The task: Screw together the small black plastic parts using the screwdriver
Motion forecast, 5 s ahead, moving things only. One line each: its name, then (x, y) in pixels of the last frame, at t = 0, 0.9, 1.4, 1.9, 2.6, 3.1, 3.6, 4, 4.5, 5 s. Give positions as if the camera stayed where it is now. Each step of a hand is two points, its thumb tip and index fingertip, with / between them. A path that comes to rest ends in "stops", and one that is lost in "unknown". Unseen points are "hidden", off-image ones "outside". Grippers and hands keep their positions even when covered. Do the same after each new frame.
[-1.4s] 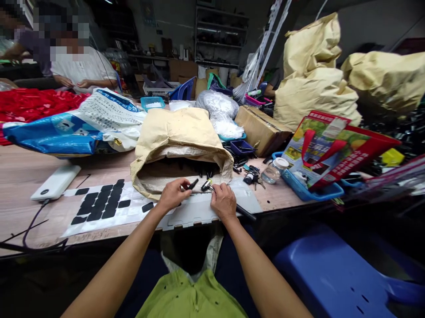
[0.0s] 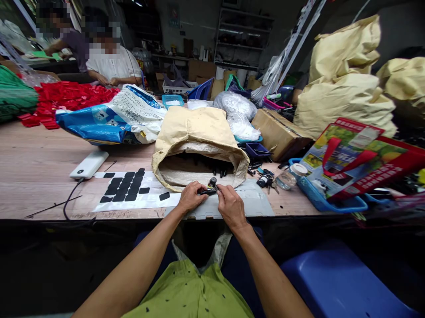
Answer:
small hammer with black handle: (231, 203) (241, 200) stops
long black plastic part: (207, 192) (208, 190) (210, 189) (210, 195) (210, 197) (213, 223) hidden hidden hidden hidden
left hand: (206, 195)/(206, 191) (206, 190)/(206, 192) (205, 186)/(202, 196) (209, 197)/(205, 193) (208, 201)/(208, 194) (211, 227)/(210, 223) (201, 250)/(205, 243) (199, 167)/(197, 169) (198, 167)/(191, 169) (207, 196)/(206, 193)
right hand: (219, 192)/(215, 187) (228, 190)/(226, 185) stops

